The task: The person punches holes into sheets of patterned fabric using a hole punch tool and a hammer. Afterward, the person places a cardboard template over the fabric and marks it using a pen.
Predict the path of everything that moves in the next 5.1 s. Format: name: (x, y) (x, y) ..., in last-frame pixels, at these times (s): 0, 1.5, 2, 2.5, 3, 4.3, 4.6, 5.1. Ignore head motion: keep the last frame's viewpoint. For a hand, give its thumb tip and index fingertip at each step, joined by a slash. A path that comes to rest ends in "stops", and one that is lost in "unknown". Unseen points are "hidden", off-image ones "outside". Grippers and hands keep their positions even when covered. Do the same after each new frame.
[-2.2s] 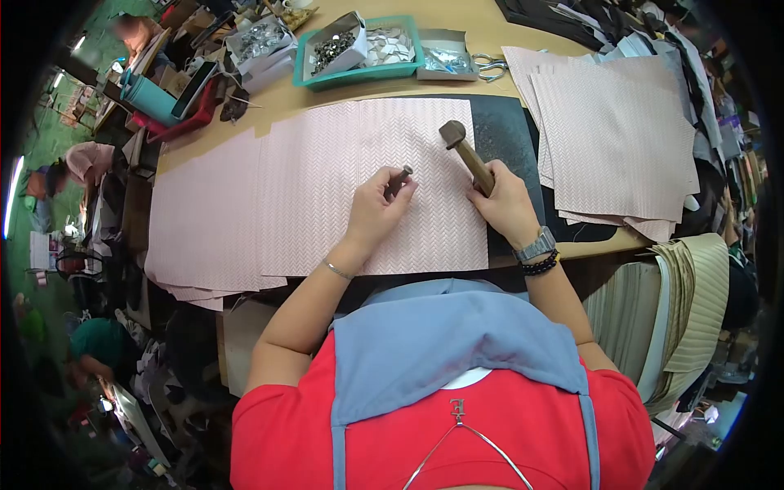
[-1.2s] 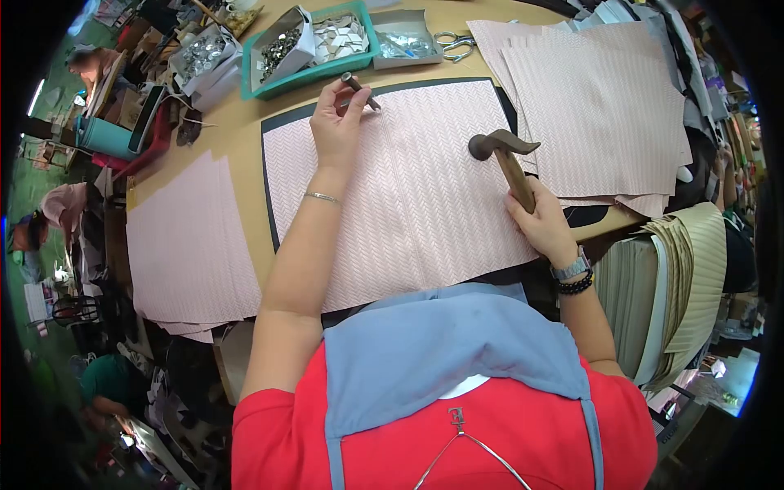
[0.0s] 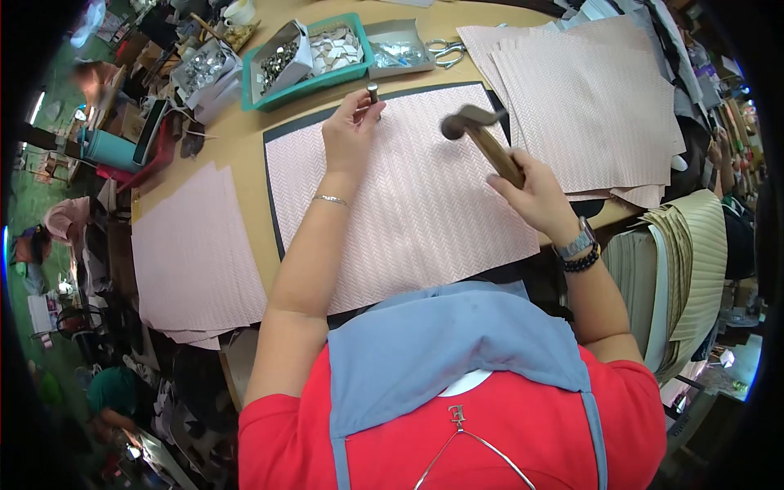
wooden-handled hammer: (488, 145) (582, 225) (582, 225) (582, 225) (560, 175) (554, 170) (557, 167) (413, 62)
metal hole punch: (375, 102) (222, 184) (208, 229) (413, 133) (313, 97) (348, 105) stops
pink patterned fabric sheet: (404, 196) (391, 196) (552, 108) (599, 107) stops
pink patterned fabric sheet: (194, 255) (194, 255) (178, 258) (360, 193) (393, 196) stops
left hand: (381, 106)/(371, 94) (235, 179)/(229, 185) (215, 229)/(211, 237) (418, 137)/(429, 135) (316, 95)/(310, 86) (353, 106)/(347, 94) (358, 109)/(351, 95) (360, 110)/(353, 98)
right hand: (491, 178)/(501, 166) (485, 191)/(495, 160) (645, 96)/(645, 81) (447, 202)/(445, 173) (559, 191)/(571, 175) (558, 192)/(571, 177) (566, 187)/(574, 173) (439, 107)/(439, 87)

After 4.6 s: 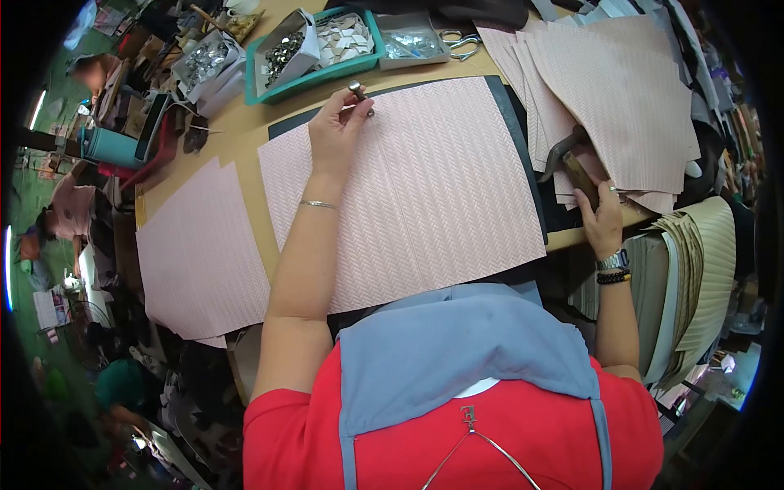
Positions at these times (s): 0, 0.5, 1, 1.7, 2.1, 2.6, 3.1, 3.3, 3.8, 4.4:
wooden-handled hammer: (577, 173) (442, 66) (492, 107) (600, 223) (600, 223) (600, 223) (577, 179) stops
metal hole punch: (363, 100) (362, 96) (355, 100) (231, 221) (244, 207) (429, 133) (332, 98) (332, 99) (349, 101) (353, 101)
pink patterned fabric sheet: (404, 194) (404, 194) (404, 194) (384, 198) (615, 115) stops
pink patterned fabric sheet: (200, 254) (200, 254) (200, 254) (200, 254) (209, 256) (390, 190) (406, 194) stops
left hand: (369, 103)/(362, 89) (371, 104)/(364, 91) (360, 98)/(353, 99) (252, 214)/(234, 223) (249, 214)/(255, 216) (435, 141)/(437, 132) (335, 96)/(324, 87) (338, 99)/(325, 91) (357, 103)/(343, 92) (363, 105)/(349, 91)
right hand: (583, 190)/(591, 176) (460, 108)/(459, 85) (499, 137)/(501, 110) (495, 175)/(497, 150) (687, 115)/(700, 100) (498, 210)/(499, 171) (581, 198)/(593, 181) stops

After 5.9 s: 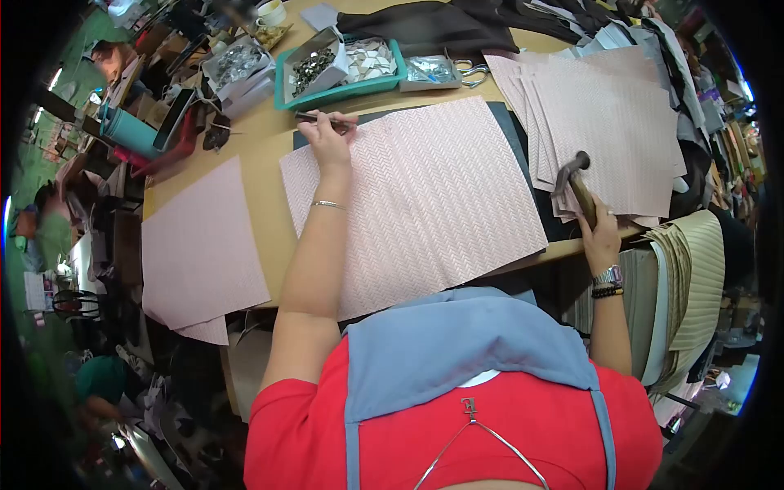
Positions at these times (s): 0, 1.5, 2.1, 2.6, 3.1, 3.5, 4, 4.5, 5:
wooden-handled hammer: (581, 192) (582, 215) (582, 215) (582, 215) (582, 215) (582, 215) (582, 215) (582, 209) (553, 53)
metal hole punch: (318, 120) (449, 143) (381, 111) (365, 110) (381, 113) (383, 112) (393, 114) stops
pink patterned fabric sheet: (202, 247) (418, 204) stops
left hand: (324, 110)/(322, 114) (446, 144)/(457, 140) (382, 112)/(376, 102) (363, 109)/(360, 101) (382, 115)/(378, 104) (384, 113)/(380, 105) (396, 118)/(390, 107) stops
right hand: (580, 209)/(591, 189) (517, 222)/(523, 180) (508, 209)/(515, 189) (508, 208)/(515, 190) unknown

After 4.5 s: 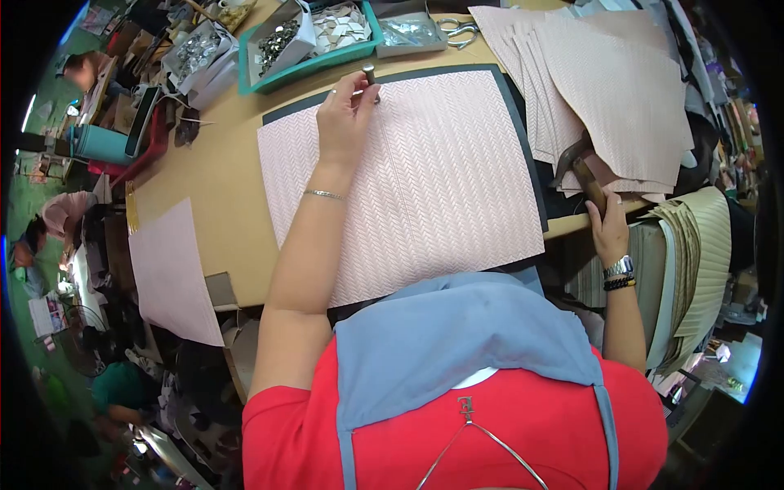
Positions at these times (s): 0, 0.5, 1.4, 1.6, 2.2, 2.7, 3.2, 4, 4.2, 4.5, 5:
wooden-handled hammer: (587, 181) (559, 8) (590, 177) (590, 177) (590, 177) (593, 185) (596, 192) (511, 150) (509, 151) (516, 154) (580, 134)
metal hole punch: (372, 83) (374, 81) (193, 209) (181, 255) (351, 136) (347, 96) (321, 85) (347, 91) (353, 93) (367, 83) (318, 109)
pink patterned fabric sheet: (404, 181) (404, 181) (404, 181) (393, 184) (607, 101) stops
pink patterned fabric sheet: (170, 272) (170, 272) (170, 272) (161, 268) (300, 206) (401, 184) stops
left hand: (376, 89)/(366, 77) (378, 90)/(368, 78) (218, 203)/(198, 204) (194, 246)/(184, 252) (357, 140)/(360, 146) (346, 89)/(348, 78) (320, 83)/(318, 75) (358, 97)/(346, 92) (368, 98)/(354, 89) (372, 89)/(363, 84) (326, 114)/(313, 99)
right hand: (591, 200)/(603, 189) (519, 76)/(516, 56) (499, 192)/(515, 153) (498, 171)/(496, 148) (521, 177)/(506, 149) (560, 200)/(566, 184) (588, 187)/(592, 182) (516, 189)/(518, 183) (516, 188)/(518, 183) (524, 190)/(525, 183) (585, 156)/(595, 143)

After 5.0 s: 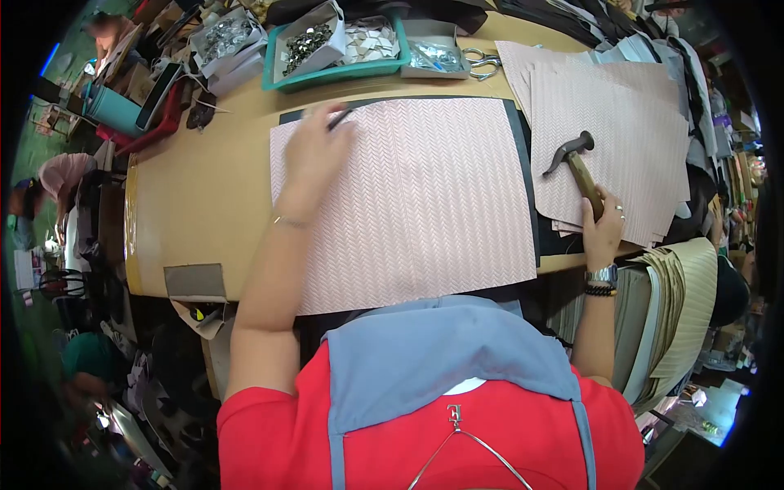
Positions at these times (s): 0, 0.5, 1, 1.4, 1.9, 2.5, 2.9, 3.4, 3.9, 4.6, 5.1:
metal hole punch: (338, 119) (259, 192) (258, 193) (261, 191) (262, 188) (199, 402) (194, 380) (186, 333) (186, 231) (280, 191) (276, 189)
pink patterned fabric sheet: (407, 202) (398, 204) (396, 204) (397, 203) (399, 199) (282, 162) stops
cardboard template with handwriting: (223, 358) (223, 358) (223, 358) (223, 358) (223, 358) (223, 358) (237, 378) (138, 409) (357, 183) (404, 203) (403, 200)
left hand: (346, 125)/(335, 108) (276, 185)/(264, 177) (277, 185)/(262, 177) (280, 187)/(264, 177) (283, 184)/(269, 176) (199, 387)/(203, 392) (255, 394)/(255, 407) (130, 450)/(125, 439) (194, 237)/(203, 221) (300, 196)/(282, 175) (300, 194)/(285, 172)
right hand: (584, 200)/(596, 188) (517, 196)/(528, 180) (520, 191)/(529, 179) (525, 195)/(531, 186) (528, 191)/(535, 184) (525, 172)/(532, 160) (495, 182)/(501, 166) (481, 177)/(488, 160) (533, 170)/(498, 151) (511, 197)/(525, 168) (492, 158)/(508, 128)

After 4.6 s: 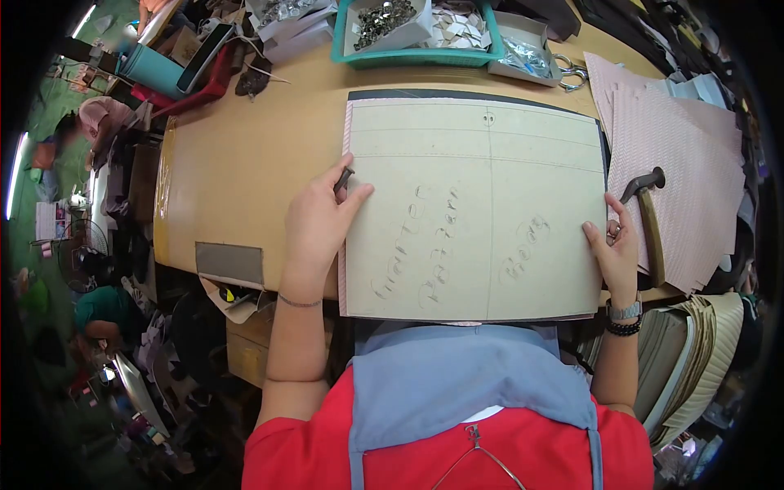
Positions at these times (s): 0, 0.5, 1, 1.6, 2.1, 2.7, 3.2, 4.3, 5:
wooden-handled hammer: (649, 223) (649, 223) (649, 223) (649, 223) (649, 223) (649, 223) (649, 223) (623, 58) (658, 193)
metal hole punch: (343, 180) (339, 176) (338, 178) (344, 176) (350, 167) (490, 97) (491, 103) stops
cardboard template with handwriting: (474, 211) (477, 211) (494, 208) (475, 209) (478, 210) (487, 212) stops
left hand: (367, 191)/(347, 162) (367, 187)/(349, 158) (368, 187)/(352, 156) (368, 189)/(347, 159) (375, 182)/(356, 151) (488, 94)/(489, 75) (492, 104)/(494, 82) (498, 107)/(495, 94) (501, 135)/(484, 112)
right hand: (588, 227)/(604, 197) (578, 183)/(597, 153) (565, 172)/(587, 142) (565, 167)/(584, 136) (567, 168)/(586, 138) (566, 169)/(587, 139) (566, 169)/(588, 138) (589, 95)/(596, 88) (654, 193)/(669, 181)

